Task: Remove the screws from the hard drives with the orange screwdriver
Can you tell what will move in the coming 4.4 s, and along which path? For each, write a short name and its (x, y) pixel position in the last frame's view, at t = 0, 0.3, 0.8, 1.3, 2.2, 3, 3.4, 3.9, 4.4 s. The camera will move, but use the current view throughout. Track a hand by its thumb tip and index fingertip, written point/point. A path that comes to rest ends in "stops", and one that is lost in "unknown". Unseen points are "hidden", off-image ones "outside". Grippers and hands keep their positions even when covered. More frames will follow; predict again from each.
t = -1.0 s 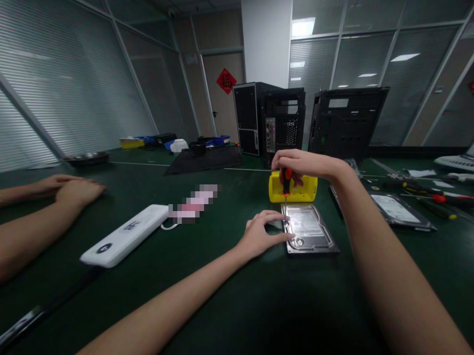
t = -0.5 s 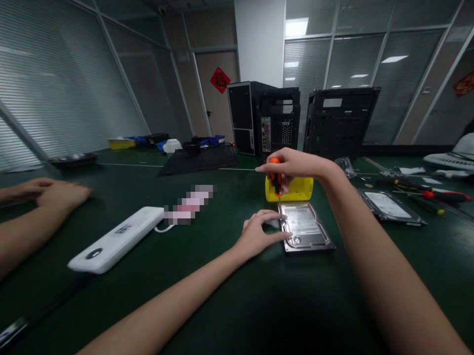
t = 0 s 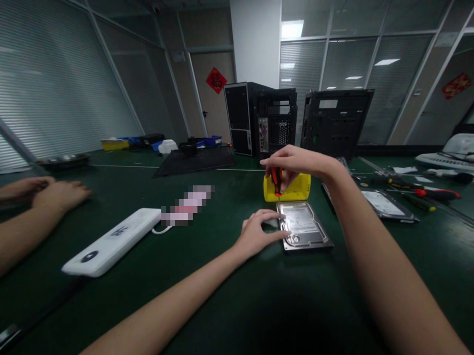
right hand: (262, 165)/(268, 177) (268, 172)/(278, 178) (273, 175)/(272, 172) (275, 179)/(265, 170) (274, 178)/(264, 174) (264, 179)/(270, 176) (275, 177)/(270, 176) (274, 181)/(269, 180) (269, 170)/(269, 170)

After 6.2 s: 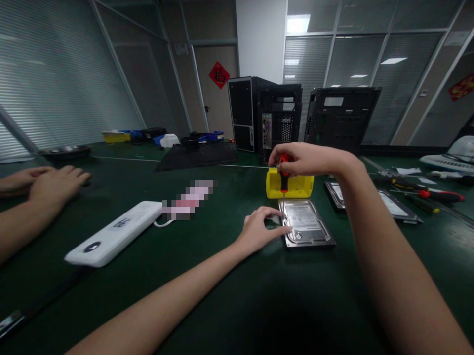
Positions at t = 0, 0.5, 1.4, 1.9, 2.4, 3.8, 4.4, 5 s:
right hand: (279, 171)/(271, 167) (276, 168)/(273, 167) (282, 174)/(275, 167) (268, 159)/(277, 172) (262, 171)/(278, 174) (273, 171)/(268, 167) (277, 173)/(271, 167) (281, 173)/(271, 165)

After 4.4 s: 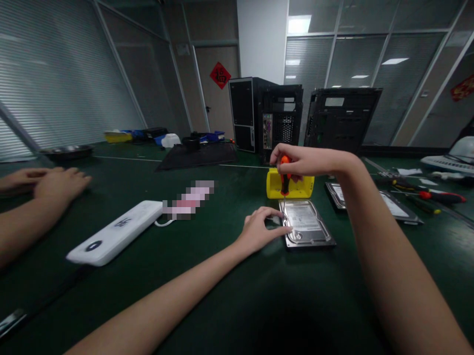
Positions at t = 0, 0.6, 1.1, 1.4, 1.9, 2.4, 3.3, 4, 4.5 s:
orange and black screwdriver: (285, 184) (285, 184) (286, 184) (286, 184) (286, 184) (285, 184) (292, 179) (299, 178) (300, 180)
left hand: (292, 229)/(284, 218) (292, 229)/(284, 218) (292, 229)/(284, 218) (291, 228)/(284, 218) (292, 229)/(284, 218) (292, 229)/(285, 218) (286, 217)/(285, 218) (291, 226)/(289, 226) (295, 241)/(295, 242)
right hand: (278, 173)/(272, 167) (282, 173)/(272, 165) (277, 175)/(274, 171) (283, 173)/(272, 166) (282, 173)/(270, 165) (278, 175)/(272, 169) (290, 165)/(283, 162) (296, 166)/(287, 160) (298, 168)/(287, 163)

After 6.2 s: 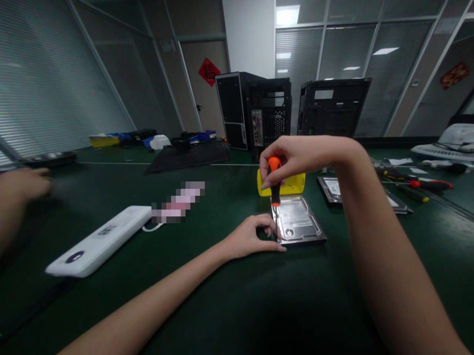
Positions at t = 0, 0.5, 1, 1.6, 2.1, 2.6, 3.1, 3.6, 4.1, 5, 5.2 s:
orange and black screwdriver: (276, 196) (275, 199) (275, 198) (273, 200) (273, 201) (275, 201) (275, 201) (277, 204) (275, 202) (276, 205) (277, 206)
right hand: (268, 192)/(265, 187) (267, 195)/(265, 190) (267, 195)/(265, 189) (267, 196)/(264, 190) (268, 201)/(265, 193) (262, 200)/(265, 196) (249, 185)/(263, 195) (259, 185)/(259, 199) (261, 192)/(261, 195) (273, 206)/(265, 203) (274, 208)/(267, 204)

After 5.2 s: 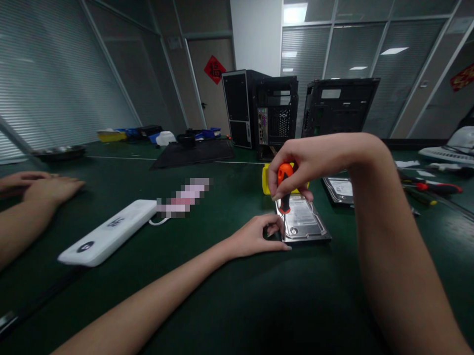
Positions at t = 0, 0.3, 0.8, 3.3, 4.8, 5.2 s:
left hand: (292, 250)/(284, 238) (292, 250)/(284, 236) (293, 250)/(277, 241) (257, 340)/(268, 310) (292, 249)/(285, 234) (291, 248)/(285, 235)
right hand: (284, 203)/(275, 200) (281, 204)/(274, 201) (282, 207)/(274, 199) (282, 202)/(277, 191) (273, 187)/(289, 193) (286, 202)/(275, 196)

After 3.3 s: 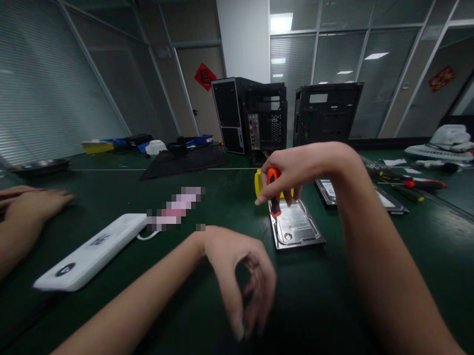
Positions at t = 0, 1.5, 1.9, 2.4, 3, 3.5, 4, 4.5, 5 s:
orange and black screwdriver: (275, 205) (277, 210) (275, 210) (281, 205) (281, 171) (272, 174) stops
left hand: outside/(264, 326) (287, 258)/(280, 242) (286, 257)/(280, 243) (284, 264)/(278, 245) (281, 260)/(285, 227) (282, 247)/(286, 228) stops
right hand: (272, 212)/(268, 201) (263, 197)/(280, 202) (276, 212)/(266, 205) (268, 201)/(273, 196) (292, 170)/(282, 174) (274, 176)/(272, 172) stops

